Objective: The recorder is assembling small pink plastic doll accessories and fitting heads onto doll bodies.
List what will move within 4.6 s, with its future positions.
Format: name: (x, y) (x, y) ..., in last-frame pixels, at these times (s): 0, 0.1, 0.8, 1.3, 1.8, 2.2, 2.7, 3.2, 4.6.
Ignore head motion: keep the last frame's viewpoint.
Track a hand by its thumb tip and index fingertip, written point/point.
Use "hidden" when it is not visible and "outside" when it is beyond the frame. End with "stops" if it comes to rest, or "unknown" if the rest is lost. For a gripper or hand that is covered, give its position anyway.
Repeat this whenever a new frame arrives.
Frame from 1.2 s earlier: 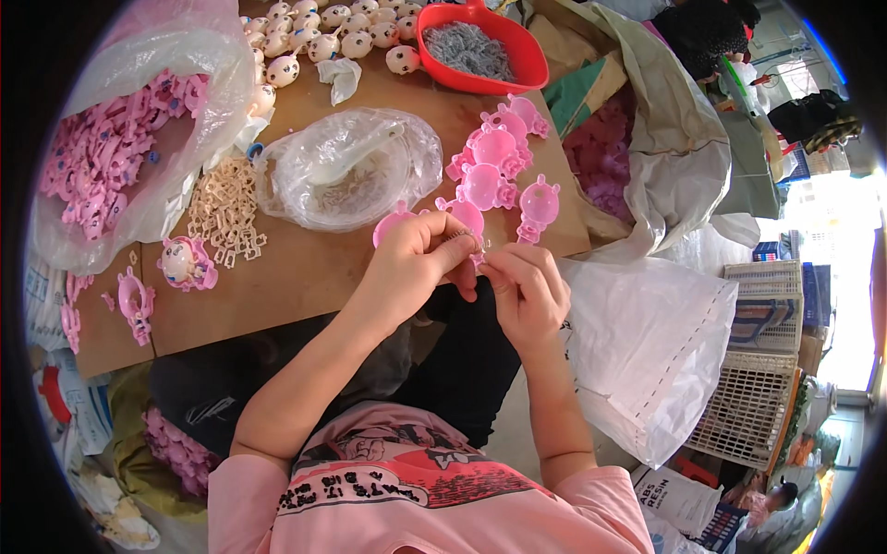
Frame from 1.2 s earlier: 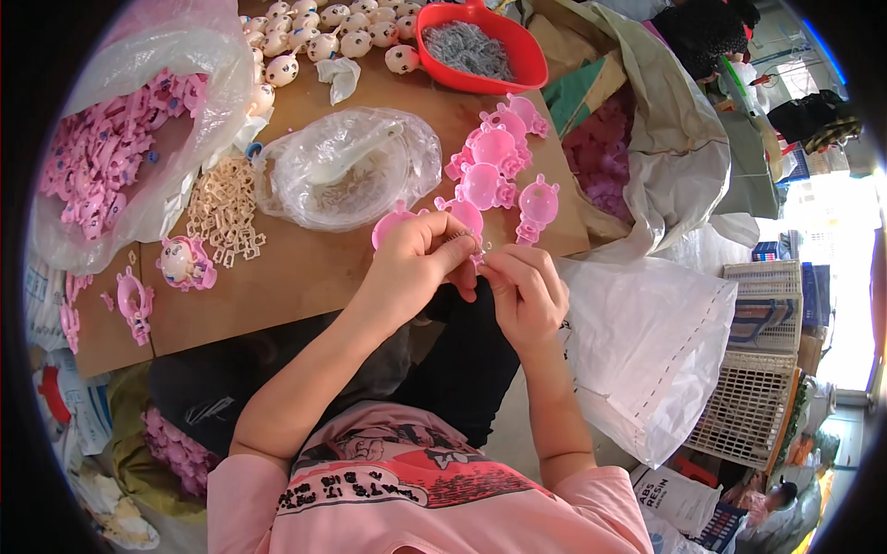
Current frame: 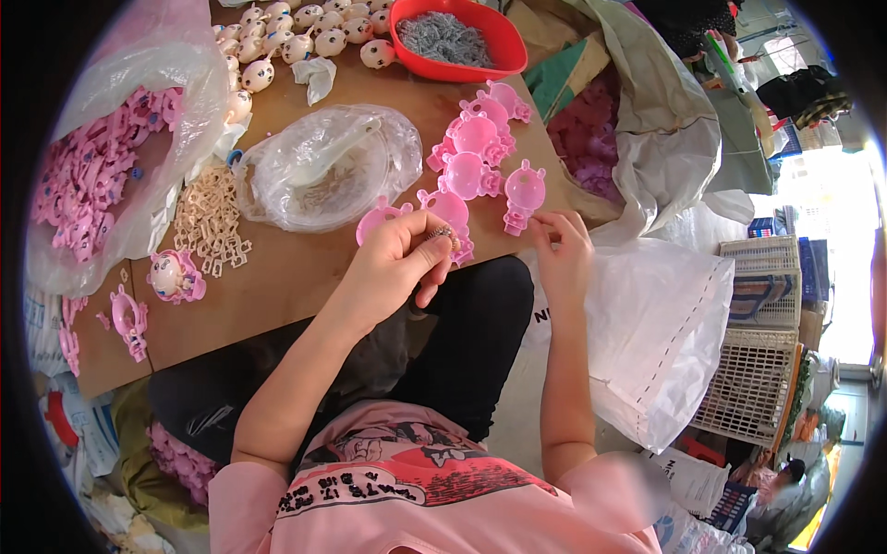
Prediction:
right hand: (533, 221)/(538, 217) (532, 220)/(537, 216) (518, 217)/(525, 212) (462, 261)/(473, 232) (515, 182)/(520, 176) (498, 184)/(503, 179) (498, 186)/(503, 183) (505, 189)/(494, 176) (463, 246)/(464, 233)

